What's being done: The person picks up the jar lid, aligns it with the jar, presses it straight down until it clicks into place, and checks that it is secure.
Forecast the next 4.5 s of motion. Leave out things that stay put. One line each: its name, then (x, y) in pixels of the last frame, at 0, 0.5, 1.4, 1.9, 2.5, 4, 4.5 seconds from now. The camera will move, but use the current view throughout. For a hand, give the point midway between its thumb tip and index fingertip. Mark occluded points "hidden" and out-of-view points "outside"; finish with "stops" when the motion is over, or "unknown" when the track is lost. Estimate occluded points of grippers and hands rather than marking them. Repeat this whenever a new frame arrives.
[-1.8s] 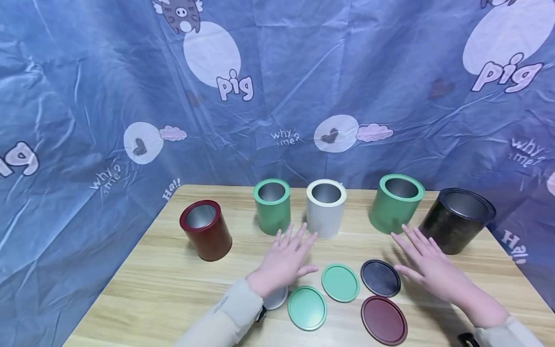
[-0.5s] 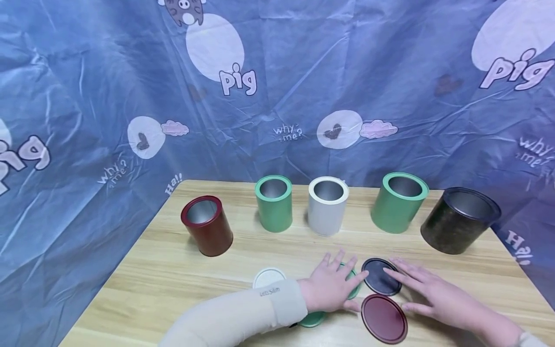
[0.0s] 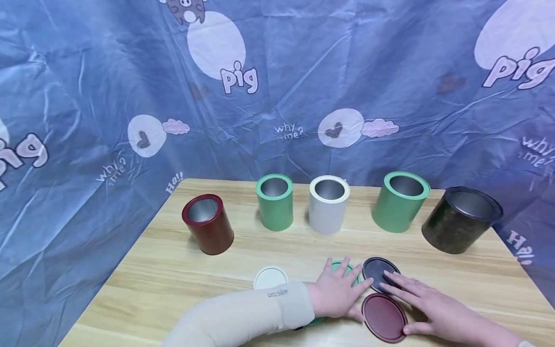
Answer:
dark red jar lid: (385, 318) (385, 318) (385, 318) (384, 316) (382, 315) (367, 281) (352, 269)
left hand: (380, 305) (379, 314) (374, 314) (374, 313) (374, 313) (364, 277) (346, 266)
right hand: (400, 313) (401, 318) (401, 318) (400, 318) (399, 317) (385, 283) (371, 271)

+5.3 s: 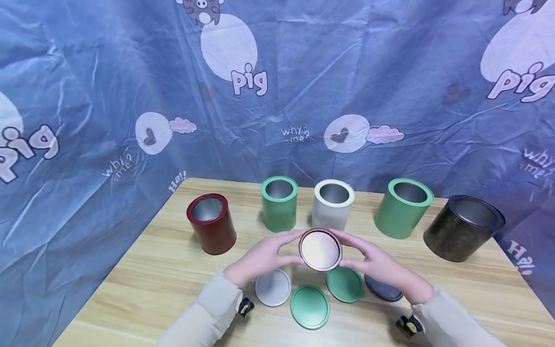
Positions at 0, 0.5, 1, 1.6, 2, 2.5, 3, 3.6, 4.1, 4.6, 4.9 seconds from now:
dark red jar lid: (320, 250) (307, 241) (291, 231) (274, 218) (262, 209) (246, 201) (232, 200) (216, 197) (207, 203) stops
left hand: (313, 248) (300, 240) (283, 231) (264, 220) (253, 212) (238, 205) (220, 203) (204, 199) (196, 206) stops
right hand: (341, 249) (329, 240) (310, 231) (290, 218) (278, 210) (262, 201) (245, 198) (231, 198) (221, 203) stops

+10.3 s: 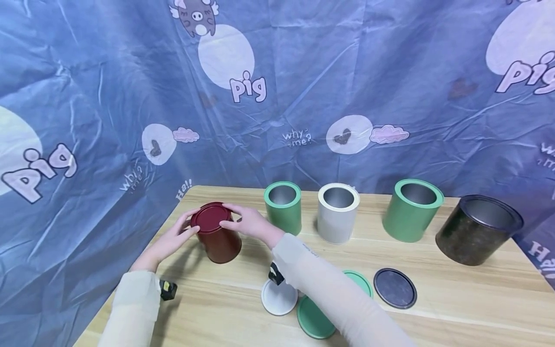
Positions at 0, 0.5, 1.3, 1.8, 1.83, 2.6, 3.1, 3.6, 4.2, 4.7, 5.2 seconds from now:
left hand: (201, 220) (200, 219) (220, 218) (231, 226) (233, 227) (272, 248) (290, 269) (303, 288) (311, 304) (310, 312) (309, 316)
right hand: (223, 215) (223, 215) (244, 218) (266, 234) (267, 235) (299, 255) (310, 271) (323, 290) (331, 306) (330, 311) (330, 317)

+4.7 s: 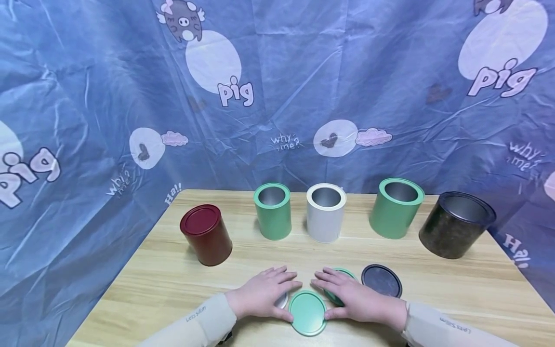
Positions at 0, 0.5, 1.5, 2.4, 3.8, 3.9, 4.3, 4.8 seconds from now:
green jar lid: (307, 313) (307, 313) (307, 313) (306, 312) (306, 296) (305, 294) (306, 289) (305, 286)
left hand: (304, 305) (303, 309) (302, 310) (302, 309) (299, 295) (299, 293) (299, 289) (299, 286)
right hand: (323, 303) (323, 309) (322, 313) (321, 312) (322, 295) (323, 292) (324, 286) (321, 284)

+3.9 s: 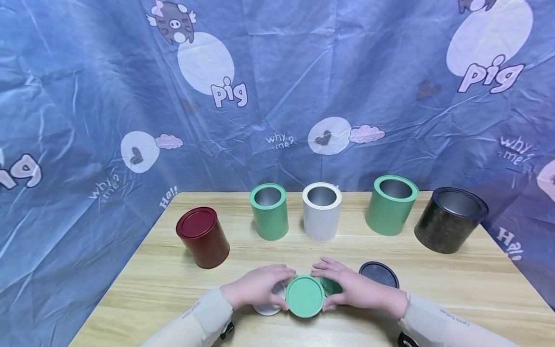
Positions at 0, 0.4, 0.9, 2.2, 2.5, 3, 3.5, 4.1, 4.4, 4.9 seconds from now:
green jar lid: (304, 296) (305, 291) (303, 288) (294, 256) (293, 248) (288, 231) (286, 219) (281, 205) (278, 201) (274, 195)
left hand: (298, 295) (298, 291) (298, 288) (287, 255) (285, 248) (281, 232) (279, 220) (273, 205) (271, 201) (267, 195)
right hand: (322, 294) (323, 287) (320, 286) (313, 254) (312, 246) (307, 229) (305, 217) (298, 202) (296, 198) (291, 191)

